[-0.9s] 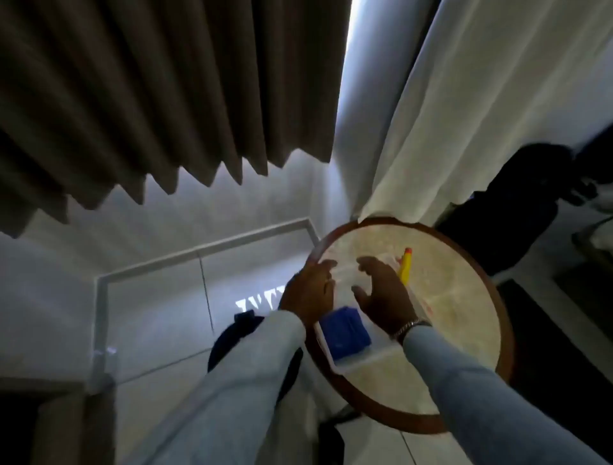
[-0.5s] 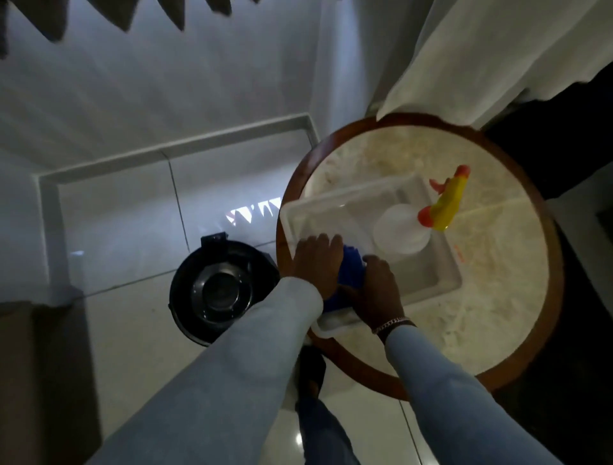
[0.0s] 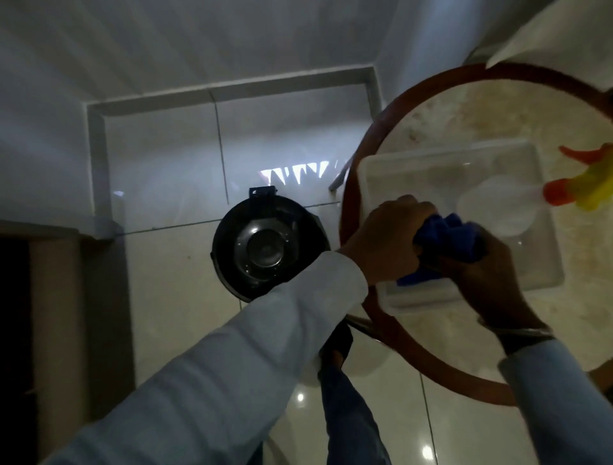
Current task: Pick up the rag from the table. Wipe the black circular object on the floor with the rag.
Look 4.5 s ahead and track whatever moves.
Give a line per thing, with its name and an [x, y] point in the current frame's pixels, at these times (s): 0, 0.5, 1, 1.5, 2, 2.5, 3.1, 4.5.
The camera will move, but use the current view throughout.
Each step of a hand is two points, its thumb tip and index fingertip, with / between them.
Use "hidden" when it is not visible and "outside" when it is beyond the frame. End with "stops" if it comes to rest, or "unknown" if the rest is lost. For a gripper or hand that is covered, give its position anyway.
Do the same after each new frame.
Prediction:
blue rag: [443, 245] [281, 220] [274, 234] [279, 238] [275, 238] [272, 232] [251, 254] [240, 215]
left hand: [419, 248]/[428, 223] [258, 254]/[237, 204] [256, 284]/[247, 221] [256, 283]/[249, 221] [256, 283]/[248, 220] [257, 282]/[248, 220] [257, 277]/[242, 221] [245, 220]/[237, 205]
right hand: [419, 256]/[435, 236] [284, 228]/[285, 219] [264, 245]/[275, 217] [265, 245]/[276, 221] [265, 242]/[276, 218] [255, 242]/[265, 219] [243, 262]/[249, 235] [279, 234]/[279, 211]

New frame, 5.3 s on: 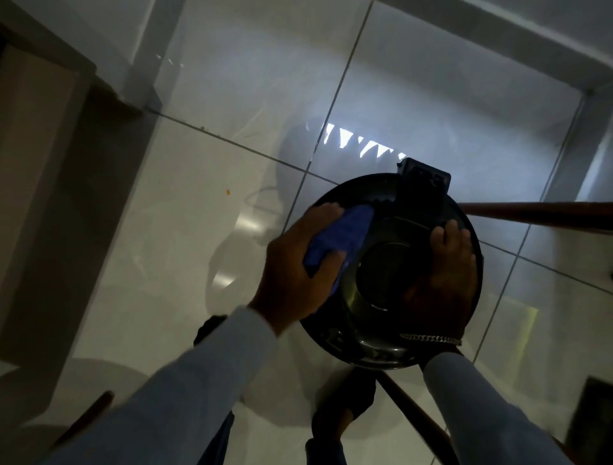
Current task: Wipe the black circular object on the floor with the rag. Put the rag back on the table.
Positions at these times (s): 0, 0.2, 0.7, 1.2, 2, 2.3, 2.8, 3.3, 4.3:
blue rag: [340, 242] [325, 254] [340, 334] [401, 413] [528, 325] [410, 383] [314, 353] [330, 376] hidden
left hand: [340, 245]/[336, 211] [327, 255]/[320, 222] [355, 340]/[325, 305] [344, 363]/[331, 296] [319, 309]/[389, 230] [327, 314]/[388, 231] [318, 271]/[395, 224] [424, 290]/[389, 271] unknown
right hand: [409, 258]/[442, 229] [408, 256]/[442, 229] [411, 253]/[439, 222] [404, 349]/[431, 318] [489, 299]/[494, 282] [408, 368]/[433, 358] [319, 340]/[351, 356] [308, 311]/[357, 304] unknown

